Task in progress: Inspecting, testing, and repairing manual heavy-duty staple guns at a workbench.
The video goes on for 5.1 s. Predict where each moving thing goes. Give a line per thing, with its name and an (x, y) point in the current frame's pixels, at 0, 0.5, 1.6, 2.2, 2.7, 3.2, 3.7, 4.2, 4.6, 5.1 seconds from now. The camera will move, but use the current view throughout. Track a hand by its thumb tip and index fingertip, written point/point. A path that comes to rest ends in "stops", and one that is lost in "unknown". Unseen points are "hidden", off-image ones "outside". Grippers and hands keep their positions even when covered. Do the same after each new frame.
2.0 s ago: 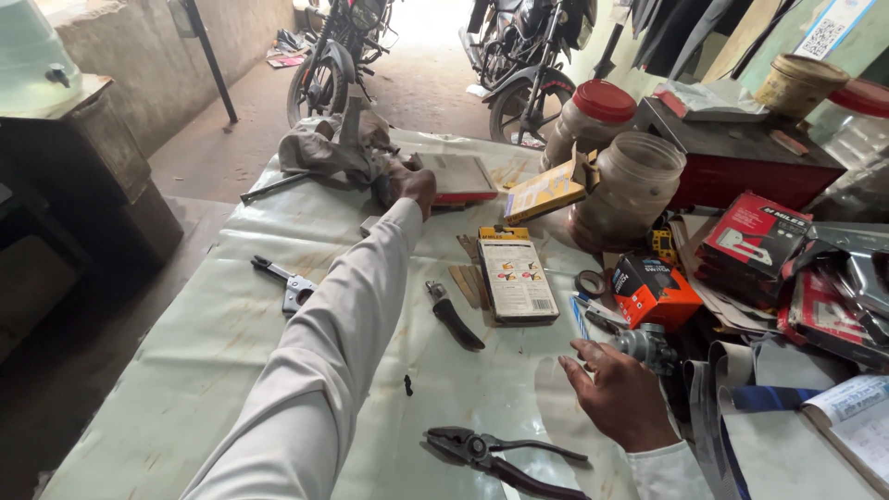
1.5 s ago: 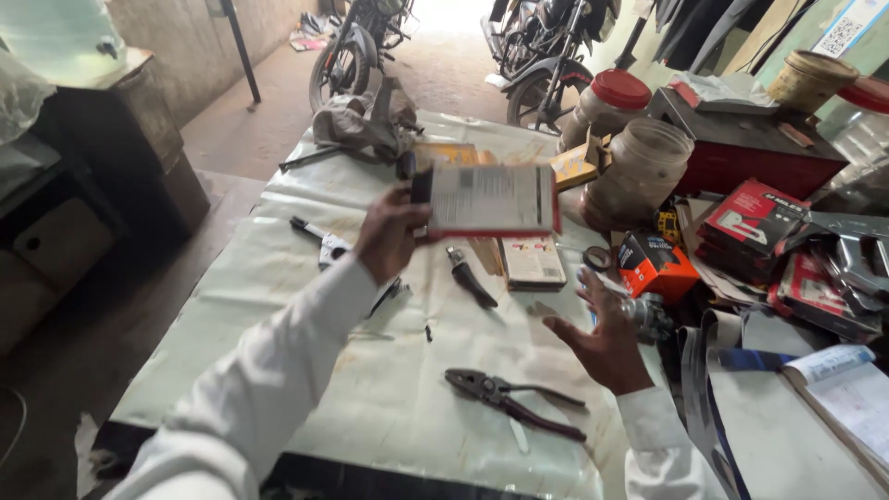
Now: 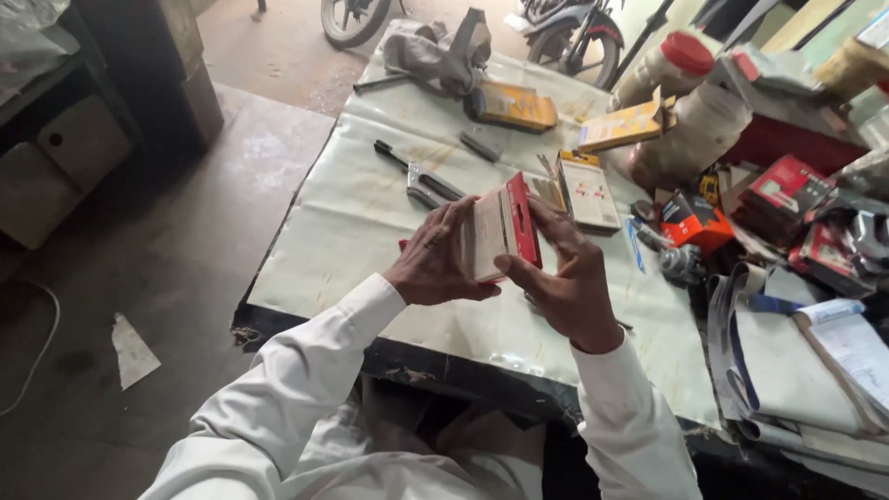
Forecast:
red and white staple gun box: (500, 233) (490, 260) (481, 270) (468, 271) (449, 252) (440, 254) (434, 235) (438, 240) (440, 235) (435, 230)
left hand: (495, 295)/(472, 194) (483, 310)/(475, 212) (453, 306)/(467, 214) (450, 314)/(466, 214) (457, 261)/(470, 242) (457, 261)/(478, 246) (448, 242)/(461, 227) (435, 241)/(451, 226) (468, 253)/(468, 237) (456, 248)/(460, 234)
right hand: (500, 264)/(526, 194) (518, 272)/(509, 235) (498, 278)/(503, 241) (485, 298)/(492, 242) (466, 288)/(485, 257) (466, 304)/(487, 264) (473, 291)/(486, 259) (453, 293)/(474, 244) (469, 283)/(486, 240) (461, 269)/(474, 240)

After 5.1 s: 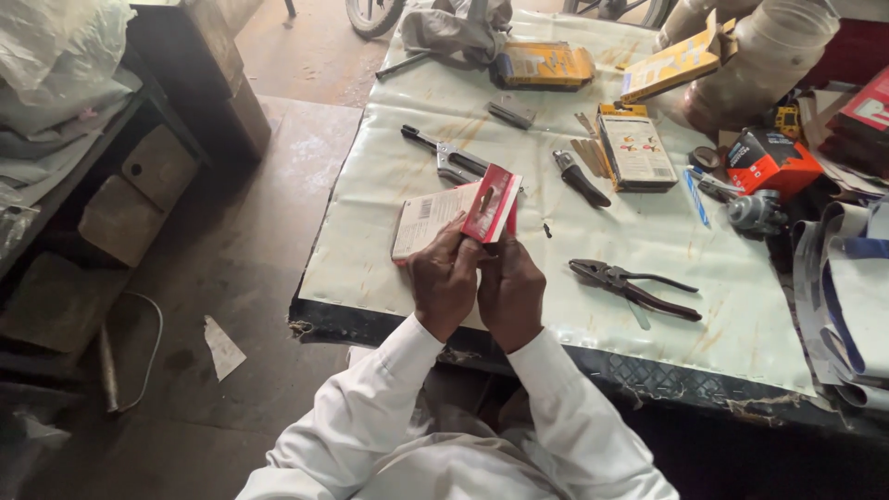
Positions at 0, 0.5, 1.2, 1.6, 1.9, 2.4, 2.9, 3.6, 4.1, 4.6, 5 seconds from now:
red and white staple gun box: (451, 219) (462, 234) (470, 226) (486, 234) (487, 237) (481, 213) (392, 128) (456, 132) (458, 125) stops
silver staple gun with black lever: hidden hidden hidden hidden hidden hidden (540, 285) (560, 271) (547, 257) (526, 246) (520, 191)
left hand: (473, 235)/(476, 220) (469, 251)/(481, 242) (476, 247)/(464, 167) (499, 251)/(457, 164) (474, 253)/(480, 185) (445, 189)/(439, 137) (346, 92)/(341, 77) (439, 119)/(416, 108) (526, 255)/(525, 260) (507, 179)/(511, 216) (498, 165)/(516, 187)
right hand: (485, 256)/(494, 224) (506, 250)/(516, 228) (519, 275)/(486, 259) (536, 282)/(505, 246) (535, 295)/(493, 255) (544, 288)/(509, 258) (584, 308)/(569, 298) (626, 287)/(601, 277) (618, 285)/(584, 274) (575, 219)/(555, 232) (568, 176)/(539, 198)

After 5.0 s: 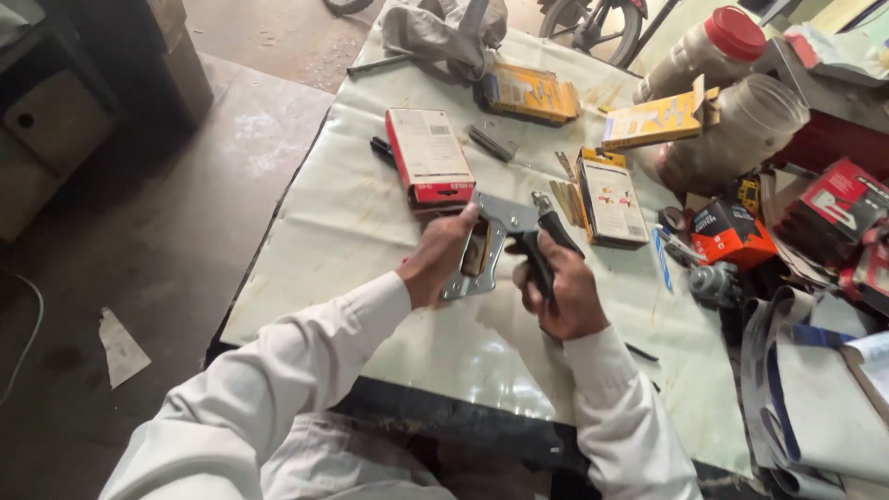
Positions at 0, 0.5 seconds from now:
left hand: (473, 205)/(490, 231) (488, 222)/(492, 237)

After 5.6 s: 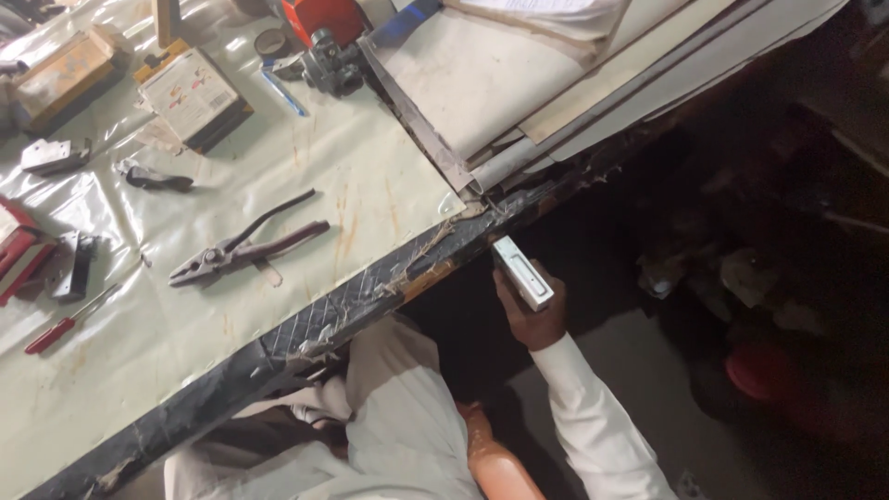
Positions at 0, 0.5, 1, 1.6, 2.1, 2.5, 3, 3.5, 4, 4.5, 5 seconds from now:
red and white staple gun box: (17, 250) (17, 250) (17, 250) (17, 250) (17, 250) outside outside (131, 154) (148, 199) stops
silver staple gun with black lever: (522, 272) (523, 356) (515, 298) (49, 260) (6, 284) (6, 284) (6, 284) (6, 284) (6, 284) hidden hidden
yellow and blue staple gun box: (62, 76) (62, 76) (62, 76) (62, 76) (62, 76) (62, 76) (62, 76) (62, 76) (62, 76) (62, 76) (85, 82)
right hand: (492, 286)/(503, 273) (520, 357)/(520, 361) (519, 328)/(520, 301) (223, 185)/(242, 136) (151, 149)/(186, 104) (55, 205)/(70, 163) outside (122, 164)/(145, 116) (149, 118)/(151, 87) (123, 6)/(146, 7) (102, 49)/(121, 43)

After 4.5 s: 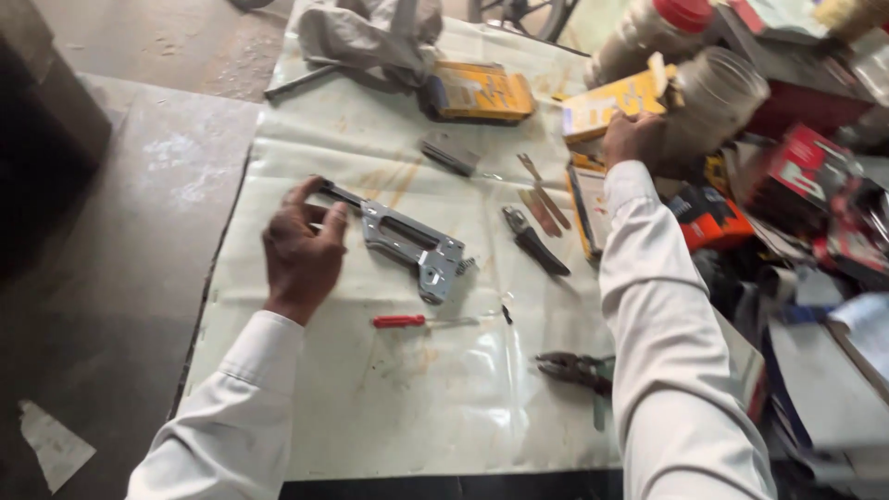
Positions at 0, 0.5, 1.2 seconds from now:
yellow and blue staple gun box: (479, 93) (484, 93) (536, 151)
left hand: (342, 206)/(320, 178) (362, 213)/(342, 182) (358, 221)/(335, 196)
right hand: (607, 112)/(611, 121) (524, 92)/(535, 99) (603, 148)/(620, 115)

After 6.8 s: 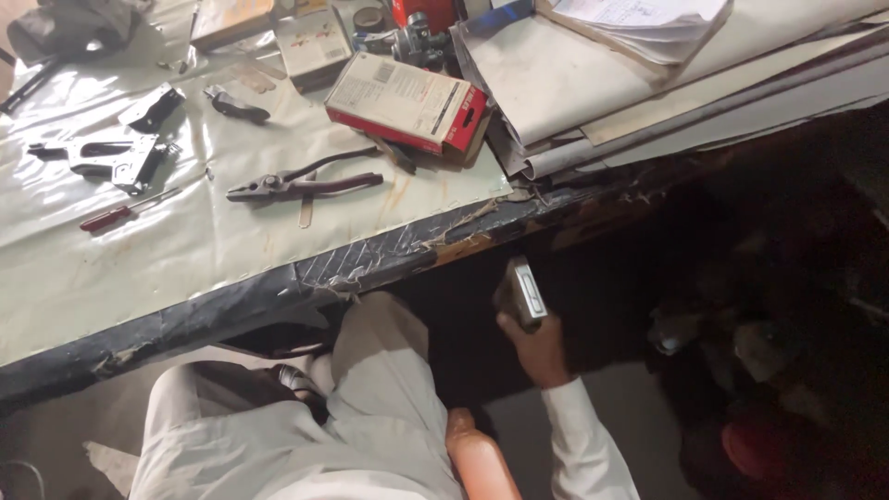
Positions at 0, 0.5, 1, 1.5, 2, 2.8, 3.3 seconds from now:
silver staple gun with yellow grip insert: (525, 293) (536, 346) (505, 328) (235, 278) (9, 302) (23, 299) (43, 295)
right hand: (506, 315)/(513, 300) (528, 361)/(530, 347) (538, 339)/(503, 316) (249, 241)/(267, 224) (134, 308)/(138, 306) (213, 282)/(212, 288) (224, 292)/(226, 297)

